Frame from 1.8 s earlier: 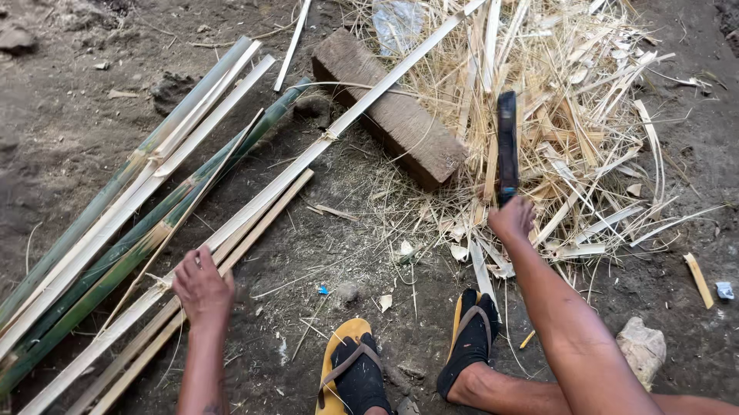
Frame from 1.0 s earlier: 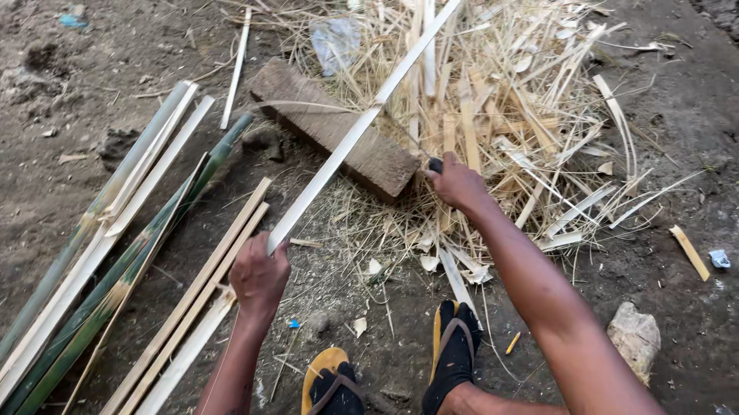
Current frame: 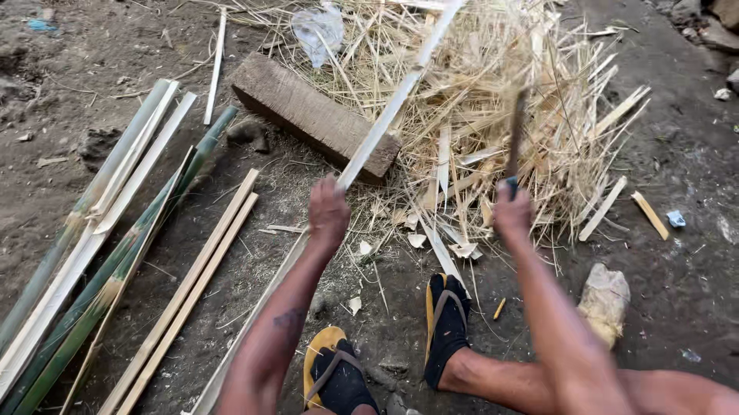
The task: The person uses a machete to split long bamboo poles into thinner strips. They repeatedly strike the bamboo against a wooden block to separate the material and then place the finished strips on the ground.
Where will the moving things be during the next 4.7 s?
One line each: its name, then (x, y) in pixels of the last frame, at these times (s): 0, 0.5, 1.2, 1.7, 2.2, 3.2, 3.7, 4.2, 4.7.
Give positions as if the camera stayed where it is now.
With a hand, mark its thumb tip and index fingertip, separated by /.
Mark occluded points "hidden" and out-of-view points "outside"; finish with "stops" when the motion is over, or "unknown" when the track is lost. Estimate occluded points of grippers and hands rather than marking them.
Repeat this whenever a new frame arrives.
machete with dark handle: (515, 144) (402, 185) (403, 172) (388, 193) (376, 205) (378, 182) (378, 200) (360, 214) (317, 210)
long pale bamboo strip: (346, 181) (241, 231) (277, 252) (293, 242) (291, 242) (285, 249) (288, 251) (282, 238) (306, 187)
pile of bamboo shavings: (502, 110) (476, 120) stops
left hand: (343, 188)/(332, 176) (219, 301)/(178, 278) (273, 285)/(260, 278) (275, 294)/(262, 284) (276, 292)/(264, 282) (276, 290)/(264, 280) (273, 289)/(261, 277) (280, 266)/(255, 246) (257, 296)/(246, 302)
right hand: (505, 183)/(506, 198) (392, 235)/(393, 239) (382, 252)/(394, 238) (377, 252)/(384, 248) (372, 255)/(377, 256) (360, 261)/(376, 245) (368, 250)/(377, 250) (354, 263)/(371, 257) (331, 275)/(344, 264)

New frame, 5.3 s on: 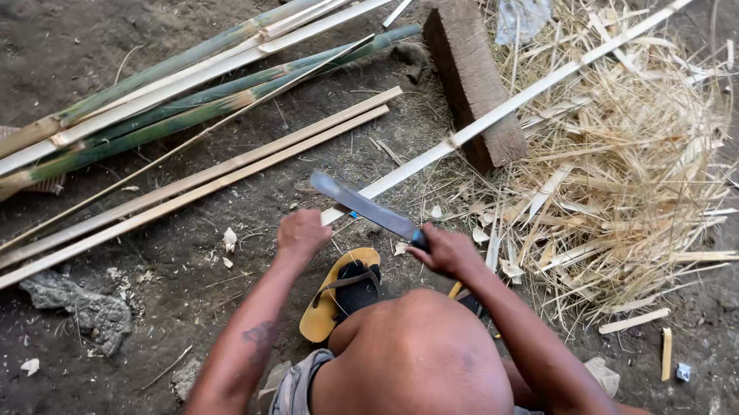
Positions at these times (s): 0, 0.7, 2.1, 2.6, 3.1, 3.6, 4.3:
machete with dark handle: (369, 210) (373, 201) (463, 147) (459, 145) (465, 152) (450, 157) (363, 209)
long pale bamboo strip: (491, 119) (481, 128) (396, 162) (383, 168) (377, 176) (380, 180) (378, 184)
left hand: (317, 229)/(312, 231) (298, 242)/(292, 242) (292, 213)/(284, 221) (264, 228)/(256, 221) (317, 210)/(305, 209) (286, 222)/(282, 222) (304, 230)/(294, 217)
right hand: (416, 242)/(432, 223) (404, 239)/(423, 235) (459, 192)/(480, 197) (470, 182)/(490, 187) (465, 202)/(485, 204) (455, 205)/(472, 204) (404, 246)/(423, 236)

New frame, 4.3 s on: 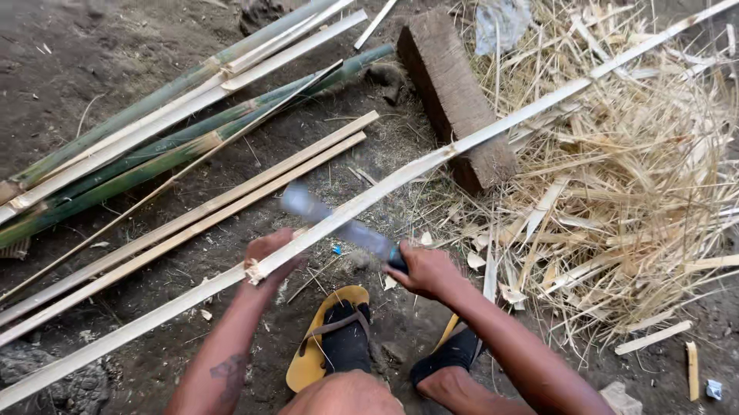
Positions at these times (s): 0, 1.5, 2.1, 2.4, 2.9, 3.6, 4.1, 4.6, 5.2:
machete with dark handle: (349, 229) (510, 157) (417, 192) (470, 156) (468, 149) (444, 172) (494, 152) (483, 158) (493, 165)
long pale bamboo strip: (364, 201) (393, 179) (385, 184) (379, 183) (367, 181) (377, 196) (376, 183) (359, 194) (332, 203)
left hand: (290, 255)/(279, 242) (289, 228)/(275, 220) (317, 215)/(313, 215) (309, 222)/(304, 219) (298, 225)/(289, 226) (302, 231)/(290, 222) (290, 225)/(279, 195) (277, 223)/(269, 216) (265, 232)/(254, 222)
right hand: (394, 266)/(413, 253) (509, 202)/(519, 209) (430, 242)/(446, 238) (478, 219)/(492, 224) (470, 207)/(482, 210) (449, 227)/(462, 235) (491, 197)/(503, 207) (481, 209)/(500, 212) (490, 207)/(505, 208)

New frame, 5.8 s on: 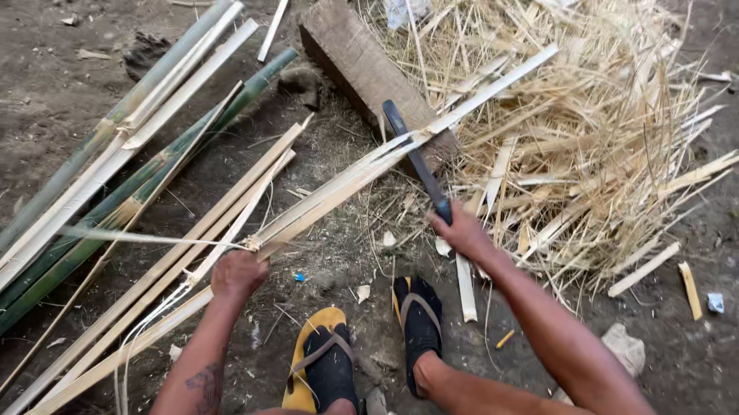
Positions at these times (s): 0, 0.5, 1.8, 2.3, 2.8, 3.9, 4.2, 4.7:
machete with dark handle: (417, 161) (406, 161) (379, 210) (373, 213) (436, 148) (479, 181) (469, 161) (444, 206)
long pale bamboo strip: (294, 225) (303, 220) (321, 231) (304, 240) (276, 249) (266, 251) (255, 230) (235, 211)
thin peeled bamboo sliver: hidden hidden hidden hidden hidden (311, 200) (267, 181) (298, 230)
left hand: (260, 258)/(253, 274) (271, 268)/(258, 274) (288, 263)/(277, 269) (287, 255)/(275, 254) (258, 274)/(246, 277) (241, 253)/(240, 239) (246, 185)/(244, 193) (372, 181)/(360, 192)
right hand: (424, 221)/(442, 222) (425, 219)/(435, 223) (428, 239)/(440, 226) (432, 249)/(432, 240) (459, 211)/(471, 209) (470, 219)/(481, 228) (458, 206)/(468, 210) (451, 253)/(450, 255)

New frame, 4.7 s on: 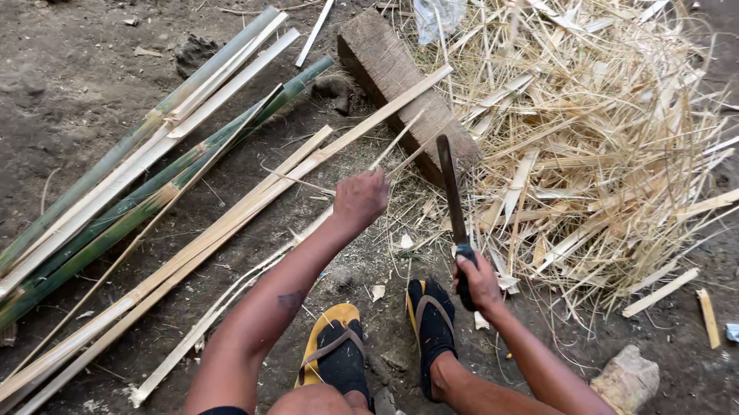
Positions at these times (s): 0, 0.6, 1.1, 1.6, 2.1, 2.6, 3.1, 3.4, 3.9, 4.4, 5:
machete with dark handle: (455, 213) (519, 159) (462, 206) (463, 208) (458, 203) (513, 181) (477, 216) (466, 235) (476, 123) (511, 158) (502, 190)
long pale bamboo strip: (248, 207) (248, 207) (248, 207) (248, 207) (248, 207) (248, 207) (248, 207) (248, 207) (248, 207) (267, 196) (321, 188)
thin peeled bamboo sliver: (312, 228) (400, 185) (397, 188) (435, 154) (407, 156) (430, 164) (412, 153) (541, 99) (547, 100) stops
left hand: (387, 184)/(374, 193) (393, 192)/(385, 193) (400, 188)/(391, 198) (453, 89)/(444, 71) (327, 241)/(328, 240) (415, 171)/(412, 176) (397, 159)/(399, 161) (501, 164)/(545, 146) (328, 201)/(318, 178) (248, 220)/(242, 209) (312, 220)/(292, 181)
right hand: (459, 259)/(459, 262) (497, 246)/(490, 234) (469, 237)/(458, 251) (471, 236)/(458, 253) (464, 229)/(451, 245) (486, 250)/(478, 246) (478, 255)/(472, 267) (469, 263)/(464, 272) (480, 148)/(468, 164) (509, 184)/(503, 197) (500, 229)/(499, 244)

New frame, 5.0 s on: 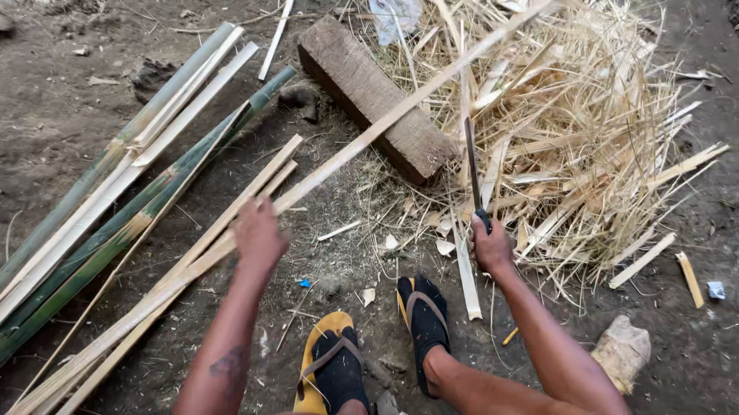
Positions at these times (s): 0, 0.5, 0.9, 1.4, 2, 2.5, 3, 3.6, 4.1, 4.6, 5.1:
machete with dark handle: (475, 179) (469, 174) (497, 177) (413, 178) (354, 209) (374, 180) (376, 153) (423, 124) (320, 228) (341, 183) (381, 149)
long pale bamboo strip: (289, 199) (301, 197) (295, 196) (366, 171) (374, 170) (355, 182) (331, 175) (339, 168) (343, 165) (327, 171) (326, 180)
left hand: (289, 232)/(264, 195) (351, 171)/(337, 151) (250, 239)/(249, 234) (318, 238)/(303, 235) (323, 251)/(314, 261) (314, 257)/(307, 267) (238, 294)/(220, 304) (249, 276)/(228, 296) (269, 252)/(268, 268) (252, 268)/(245, 279) (233, 281)/(219, 292)
right hand: (477, 218)/(478, 232) (469, 226)/(470, 230) (481, 234)/(479, 241) (439, 237)/(454, 222) (397, 259)/(415, 246) (397, 236)/(417, 227) (407, 199)/(424, 196) (434, 166)/(454, 169) (368, 252)/(388, 240) (394, 220)/(409, 214) (420, 192)/(432, 189)

